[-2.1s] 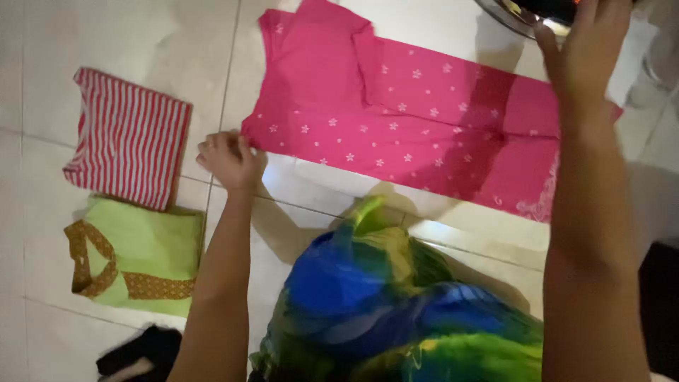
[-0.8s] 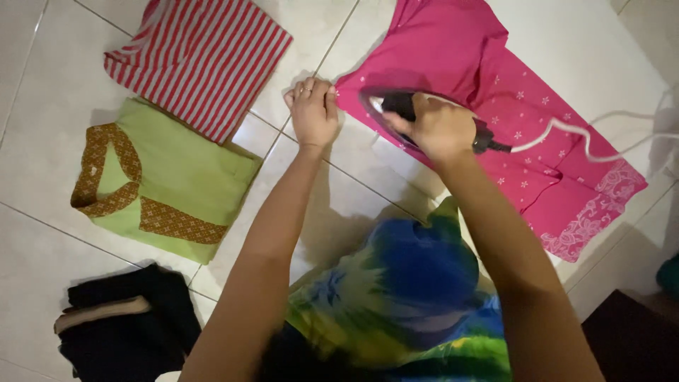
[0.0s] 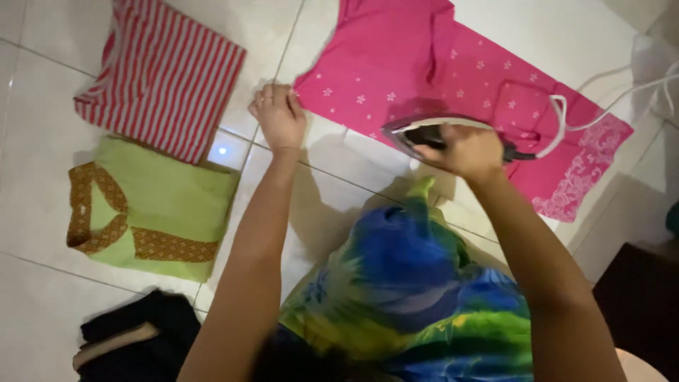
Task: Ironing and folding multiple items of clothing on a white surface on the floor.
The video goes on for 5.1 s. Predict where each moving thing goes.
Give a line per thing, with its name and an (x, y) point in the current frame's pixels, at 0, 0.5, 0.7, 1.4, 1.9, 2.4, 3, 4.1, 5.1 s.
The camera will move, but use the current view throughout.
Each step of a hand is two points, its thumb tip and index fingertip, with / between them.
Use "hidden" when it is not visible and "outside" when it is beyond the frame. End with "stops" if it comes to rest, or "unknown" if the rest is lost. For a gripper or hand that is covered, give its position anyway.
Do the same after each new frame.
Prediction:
black corded iron: (440, 140) (479, 126) (475, 127) (553, 151) (526, 142) (527, 138) (584, 146) (606, 47) (611, 48)
left hand: (292, 91)/(289, 88) (289, 85)/(287, 84) (288, 80)/(285, 81) (407, 133)/(421, 95) (467, 88)/(465, 67) (480, 76)/(473, 69) (467, 105)/(485, 94) (413, 155)/(432, 127) (345, 121)/(327, 90)
right hand: (416, 149)/(448, 138) (460, 115)/(491, 115) (451, 138)/(487, 135) (550, 135)/(577, 147) (518, 146)/(550, 136) (509, 141)/(541, 141) (588, 134)/(607, 140) (665, 46)/(666, 49) (588, 151)/(594, 144)

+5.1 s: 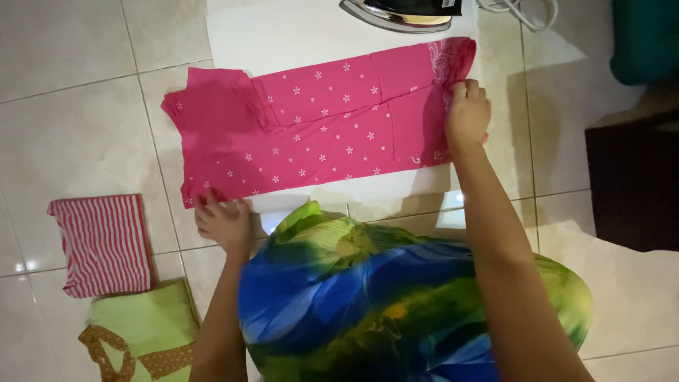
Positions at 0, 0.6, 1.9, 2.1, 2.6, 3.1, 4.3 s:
pink floral shirt: (324, 122) (341, 122) (383, 125) (383, 125) (383, 125) (383, 125) (370, 121)
black corded iron: (405, 13) (405, 13) (395, 12) (337, 69) (291, 121) (300, 77) (337, 21)
left hand: (243, 200)/(212, 188) (200, 205)/(191, 197) (257, 217)/(249, 197) (262, 221)/(257, 203) (268, 225)/(265, 209) (263, 225)/(260, 201) (261, 222)/(256, 200)
right hand: (462, 91)/(463, 82) (484, 79)/(493, 75) outside (310, 91)/(325, 55) (263, 150)/(276, 121) (268, 91)/(288, 66) (263, 86)/(264, 74)

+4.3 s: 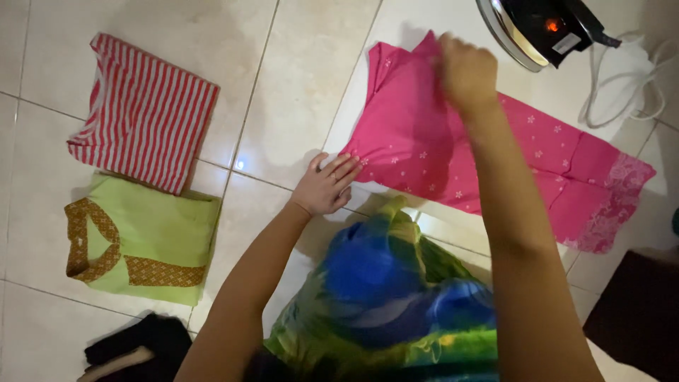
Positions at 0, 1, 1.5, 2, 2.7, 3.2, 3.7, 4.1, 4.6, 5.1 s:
pink floral shirt: (493, 151) (512, 156) (499, 160) (499, 160) (499, 160) (499, 160) (499, 160) (470, 150) (475, 147) (454, 140)
black corded iron: (541, 28) (541, 28) (541, 28) (496, 75) (437, 137) (459, 90) (471, 53) (481, 23) stops
left hand: (348, 188)/(358, 166) (374, 146)/(373, 122) (344, 173)/(329, 134) (318, 174)/(314, 148) (359, 201)/(367, 181) (353, 203)/(369, 178) (346, 203)/(368, 184) (346, 194)/(366, 176) stops
right hand: (434, 58)/(444, 46) (448, 171)/(471, 156) (501, 126)/(530, 107) unknown

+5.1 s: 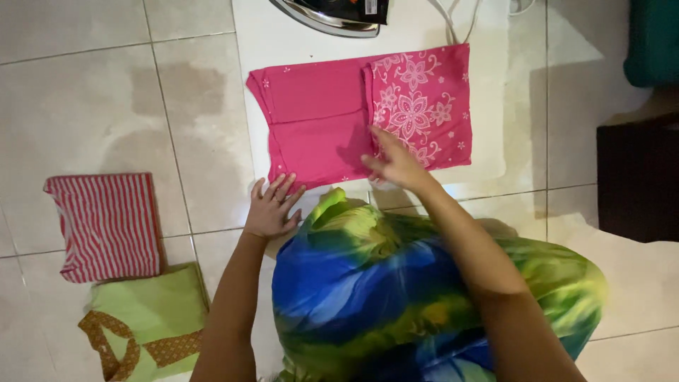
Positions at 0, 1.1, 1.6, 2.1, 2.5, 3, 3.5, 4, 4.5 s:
pink floral shirt: (366, 117) (363, 128) (363, 128) (363, 128) (363, 128) (363, 128) (363, 128) (362, 128) (325, 133)
black corded iron: (334, 14) (334, 14) (334, 14) (383, 95) (424, 165) (421, 116) (428, 82) (439, 30) (439, 30)
left hand: (300, 211)/(304, 187) (394, 96)/(391, 69) (311, 200)/(314, 187) (317, 197)/(307, 179) (315, 198)/(306, 181) (357, 213)/(369, 180) (362, 224)/(376, 188) (361, 220)/(371, 176) (305, 126)/(321, 120)
right hand: (372, 150)/(386, 115) (458, 96)/(471, 69) (392, 45)/(400, 14) unknown

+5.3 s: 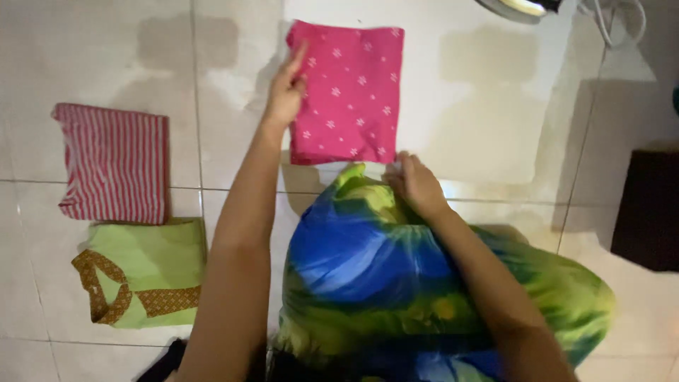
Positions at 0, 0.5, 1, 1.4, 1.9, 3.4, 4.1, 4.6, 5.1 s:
pink floral shirt: (346, 95) (351, 89) (351, 89) (351, 89) (351, 89) (351, 89) (351, 89) (361, 90) (408, 38)
black corded iron: (520, 7) (520, 7) (520, 7) outside (313, 34) (334, 82) (470, 19) (502, 32) (502, 32)
left hand: (307, 81)/(308, 43) (372, 127)/(360, 85) (316, 143)/(298, 123) (307, 142)/(302, 139) (306, 145)/(301, 141) (324, 160)/(316, 146) (328, 159)/(322, 131) (321, 152)/(308, 129) (317, 155)/(306, 135)
right hand: (393, 178)/(402, 162) (469, 157)/(476, 143) (491, 116)/(502, 105) outside (328, 71)/(351, 38) (339, 102)/(366, 78) (459, 2)/outside (390, 87)/(397, 82) (396, 76)/(393, 53)

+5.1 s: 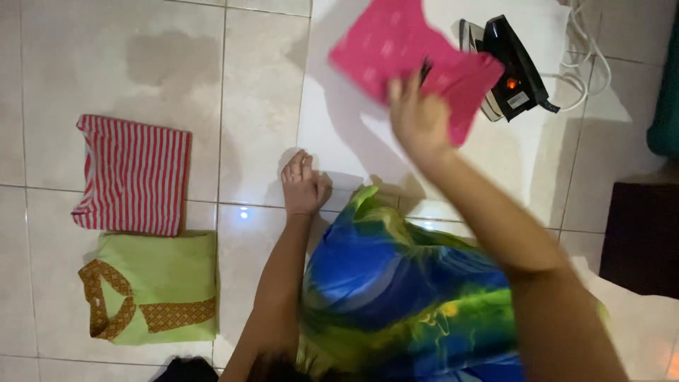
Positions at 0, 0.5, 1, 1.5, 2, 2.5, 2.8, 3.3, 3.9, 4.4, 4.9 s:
pink floral shirt: (414, 66) (384, 93) (384, 93) (384, 93) (384, 93) (384, 93) (384, 93) (384, 93) (390, 90) (341, 139) (186, 277)
black corded iron: (507, 69) (499, 58) (415, 62) (445, 26) (357, 45) (445, 104) (462, 92) outside (480, 18) stops
left hand: (320, 175)/(309, 155) (318, 174)/(304, 154) (315, 173)/(303, 152) (312, 173)/(301, 154) (311, 172)/(301, 160) (310, 167)/(299, 155) (306, 165)/(296, 152) (305, 162)/(296, 148) (337, 100)/(313, 101) (287, 121)/(289, 115) (152, 296)/(162, 284)
right hand: (402, 103)/(400, 80) (499, 59)/(529, 34) (404, 41)/(439, 43) (427, 29)/(464, 16) (351, 76)/(368, 37) (443, 140)/(466, 106) (442, 112)/(477, 93) outside (387, 162)/(396, 136) (401, 152)/(402, 147) (220, 225)/(207, 219)

